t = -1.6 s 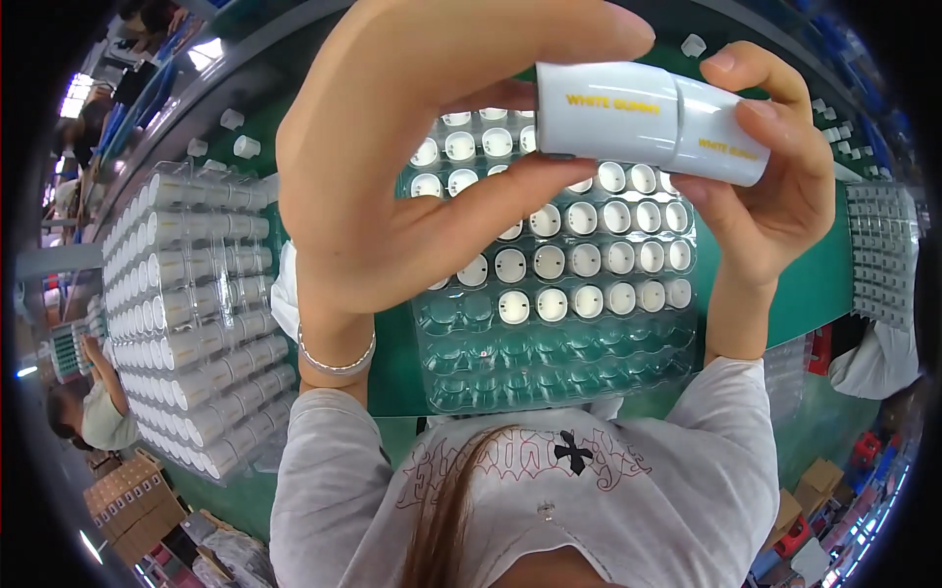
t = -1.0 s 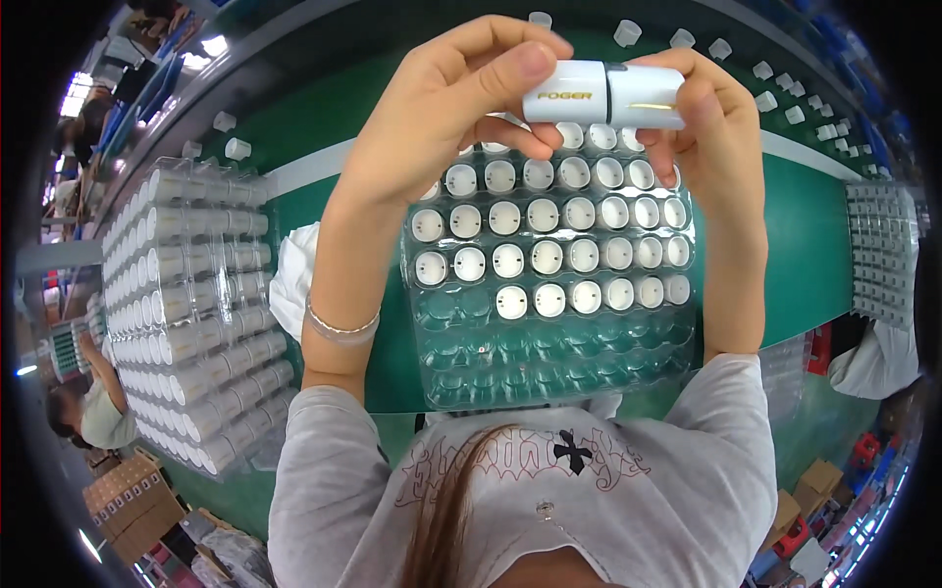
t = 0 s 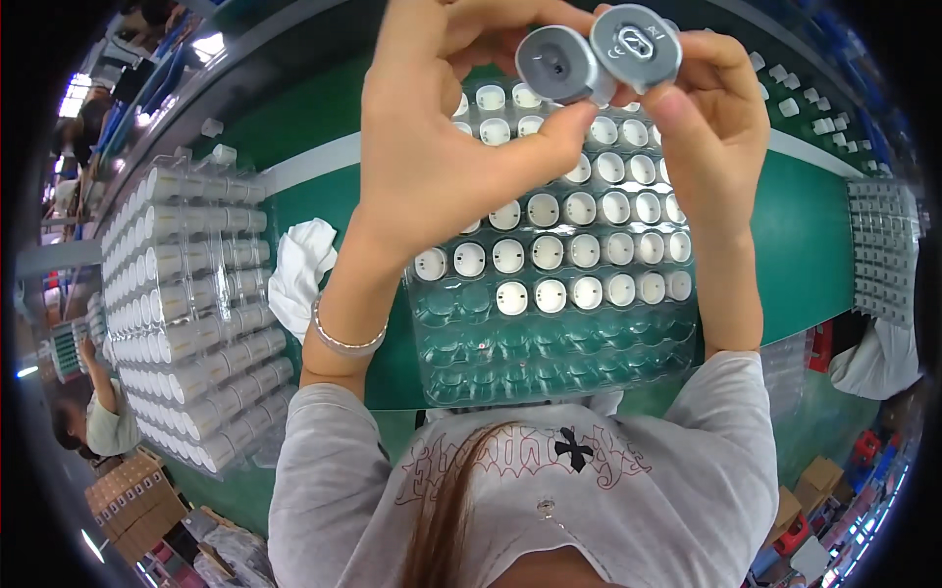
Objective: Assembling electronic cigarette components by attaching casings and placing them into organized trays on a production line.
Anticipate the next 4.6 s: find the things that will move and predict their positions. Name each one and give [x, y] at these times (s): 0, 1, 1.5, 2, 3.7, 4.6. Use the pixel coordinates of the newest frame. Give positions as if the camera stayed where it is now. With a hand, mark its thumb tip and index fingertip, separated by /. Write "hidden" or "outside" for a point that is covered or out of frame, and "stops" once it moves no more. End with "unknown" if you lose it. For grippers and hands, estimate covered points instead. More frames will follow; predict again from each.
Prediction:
white e-cigarette casing: [559, 65] [428, 312] [457, 239] stops
white e-cigarette casing: [636, 47] [469, 308] [498, 230] stops
white e-cigarette casing: hidden hidden hidden outside [557, 84] [555, 72]
white e-cigarette casing: hidden hidden hidden hidden [648, 77] [634, 53]
clear plastic tray: [548, 247] [548, 247] [550, 237] [567, 190] stops
left hand: [570, 79]/outside [434, 329]/[445, 284] [495, 403]/[523, 350] [534, 352]/[570, 299] [545, 153]/[540, 75] [544, 79]/[548, 60]
right hand: [666, 89]/[665, 32] [495, 322]/[468, 288] [630, 26]/outside [535, 10]/outside [697, 76]/[645, 56] [659, 61]/[631, 59]

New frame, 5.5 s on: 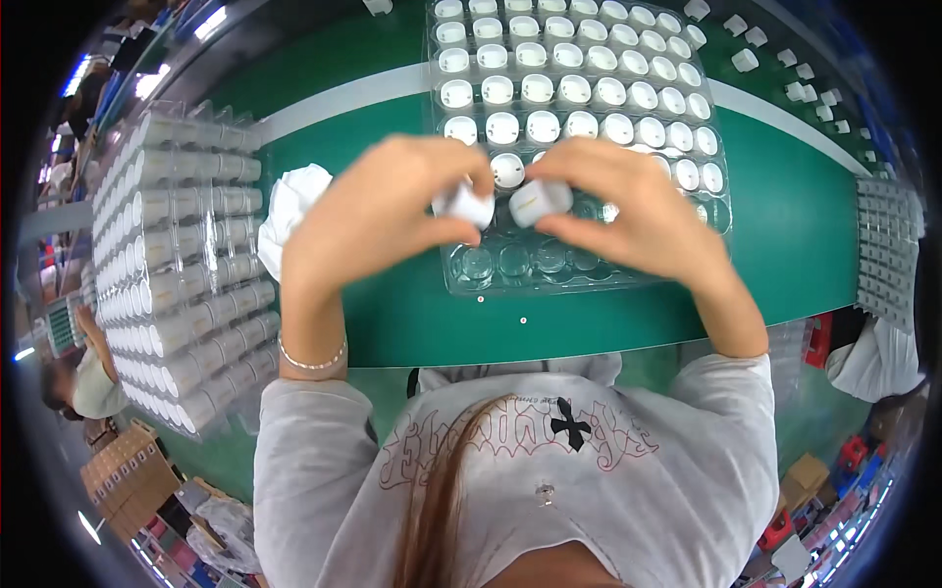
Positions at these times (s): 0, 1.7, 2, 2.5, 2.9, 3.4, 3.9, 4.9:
white e-cigarette casing: [467, 207] [460, 254] stops
white e-cigarette casing: [540, 203] [500, 246] stops
white e-cigarette casing: hidden [661, 4] outside [622, 29] [597, 2] [586, 2] [553, 21] outside
white e-cigarette casing: hidden hidden hidden hidden [716, 25] [694, 6] [641, 33] outside
clear plastic tray: [578, 135] [579, 169] [570, 153] stops
left hand: [471, 232]/[479, 181] [597, 331]/[631, 269] [624, 270]/[672, 181] [596, 92]/outside [587, 44]/outside [565, 66]/outside [540, 17]/outside [570, 41]/outside
right hand: [554, 223]/[536, 171] [661, 13]/outside outside [635, 78]/outside [701, 86]/outside [686, 80]/[653, 5] [698, 18]/[631, 7] [639, 66]/[696, 13]

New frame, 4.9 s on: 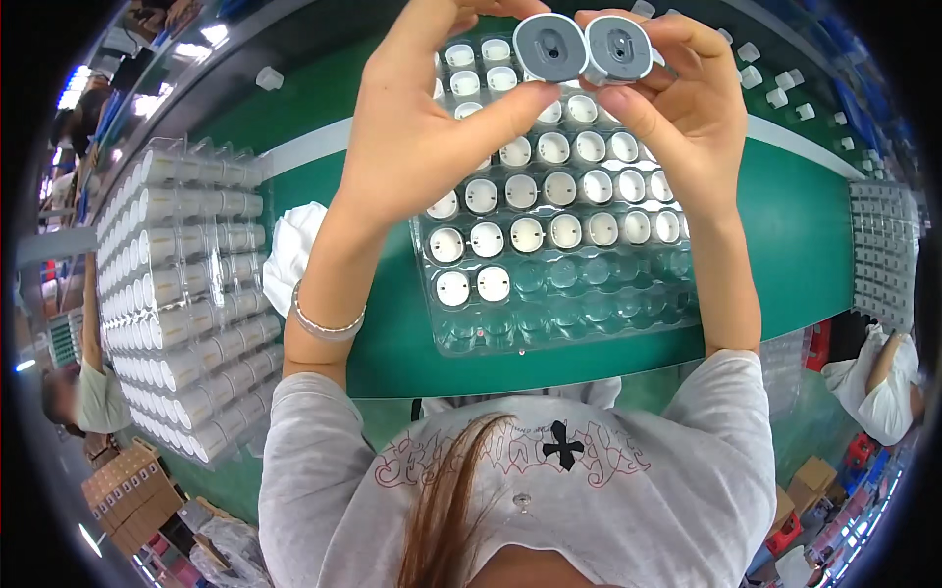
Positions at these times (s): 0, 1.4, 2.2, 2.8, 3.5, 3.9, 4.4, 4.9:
white e-cigarette casing: [551, 49] [529, 281] stops
white e-cigarette casing: [618, 49] [567, 277] stops
white e-cigarette casing: hidden hidden outside [501, 37] [577, 72] [576, 65] [551, 49] [524, 28]
white e-cigarette casing: hidden [649, 17] [645, 33] [636, 69] [706, 83] [693, 80] [655, 50] [649, 61]
left hand: [546, 95]/outside [527, 265]/[533, 222] [524, 88]/[529, 27] [548, 80]/outside [562, 119]/outside [535, 122]/outside [530, 122]/[565, 66] [540, 80]/outside
right hand: [616, 112]/[672, 50] [655, 35]/[669, 32] outside [588, 122]/[672, 18] [634, 152]/[697, 128] [630, 146]/[731, 59] [617, 118]/[621, 95] [583, 113]/outside

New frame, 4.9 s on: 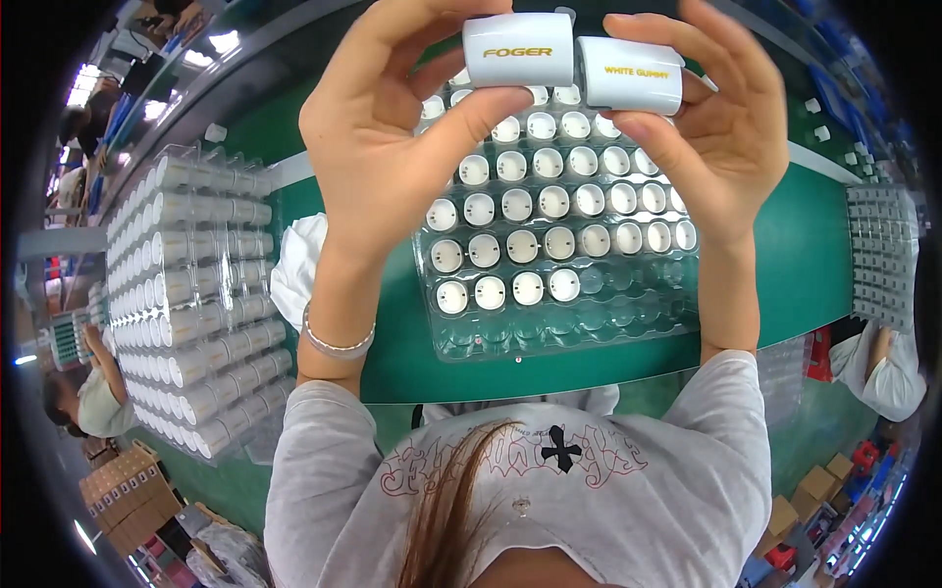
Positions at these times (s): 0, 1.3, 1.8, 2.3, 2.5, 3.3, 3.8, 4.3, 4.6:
white e-cigarette casing: [518, 50] [524, 85] [529, 80] [525, 85] [595, 208] [604, 313] [614, 302] [603, 301] [597, 300]
white e-cigarette casing: [630, 76] [597, 78] [583, 58] [592, 73] [643, 154] [653, 297] [642, 301] [628, 295] [628, 295]
left hand: [532, 97]/outside [478, 51]/[510, 75] [547, 144]/[510, 23] [554, 116]/[488, 2] [573, 198]/[558, 86] [608, 256]/[613, 234] [598, 287]/[612, 252] [571, 364]/[631, 299] [584, 346]/[614, 328]
right hand: [571, 126]/[651, 12] [644, 52]/[595, 71] [626, 140]/[665, 87] [610, 134]/[652, 71] [649, 157]/[635, 107] [658, 270]/[650, 234] [652, 282]/[628, 252] [664, 70]/[663, 53] [643, 37]/[639, 30]

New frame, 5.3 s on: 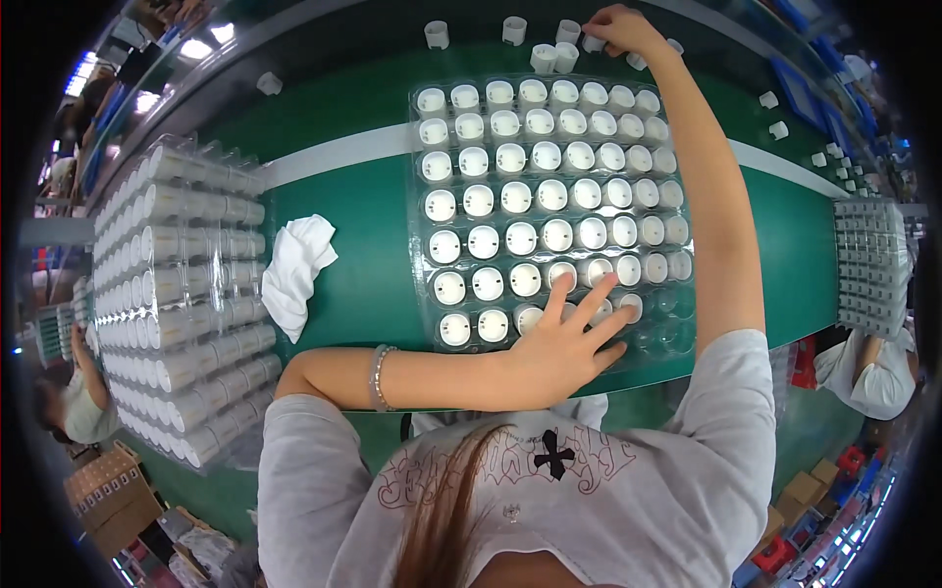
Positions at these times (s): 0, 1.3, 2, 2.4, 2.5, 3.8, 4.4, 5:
white e-cigarette casing: [593, 41] [606, 89] [586, 110] [563, 107] [579, 101] [589, 190] [589, 211] [599, 189]
white e-cigarette casing: [637, 59] [681, 100] [675, 123] [647, 112] [664, 107] [655, 113] [651, 99] [639, 82]
left hand: [585, 363]/[615, 345] [580, 143]/[586, 52] [549, 147]/[557, 50] [566, 140]/[556, 45] [565, 141]/[551, 55] [590, 222]/[633, 113] [567, 226]/[636, 154] [582, 221]/[653, 118]
right hand: [579, 24]/[579, 27] [685, 139]/[680, 38] [661, 169]/[685, 85] [650, 158]/[645, 121] [660, 144]/[652, 99] [714, 78]/[645, 103] [705, 66]/[643, 105] [698, 74]/[628, 116]

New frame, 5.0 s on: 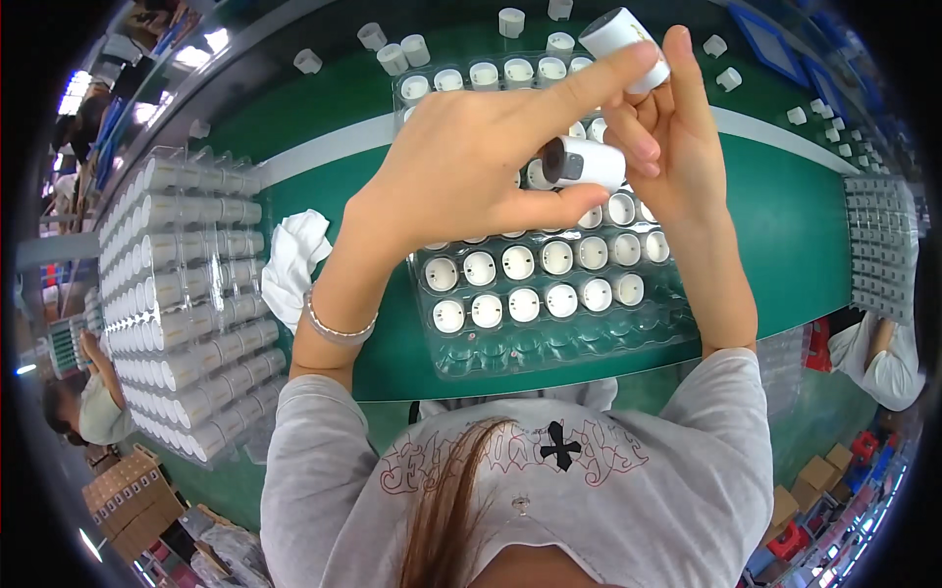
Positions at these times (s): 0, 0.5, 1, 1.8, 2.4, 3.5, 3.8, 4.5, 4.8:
white e-cigarette casing: [584, 163] [509, 69] [574, 128] [661, 286] stops
white e-cigarette casing: [624, 49] [614, 54] [669, 81] [687, 282] stops
white e-cigarette casing: hidden hidden hidden hidden hidden [605, 83] [592, 84] [558, 66] [567, 64]
white e-cigarette casing: hidden hidden hidden hidden hidden [713, 103] [702, 103] [637, 72] [640, 71]
left hand: [575, 199]/[643, 86] [502, 110]/[513, 32] [559, 144]/[546, 1] [636, 288]/[650, 268] [616, 157]/[623, 117] [550, 118]/[590, 42] [544, 117]/[547, 38] [533, 55]/[527, 41] [505, 109]/[531, 52]
right hand: [691, 39]/[618, 87] [609, 86]/[624, 21] [683, 156]/[717, 67] [715, 149]/[722, 110] [658, 28]/[673, 25] [703, 154]/[704, 39] [667, 149]/[714, 39] [694, 43]/[635, 71] [691, 39]/[639, 68]

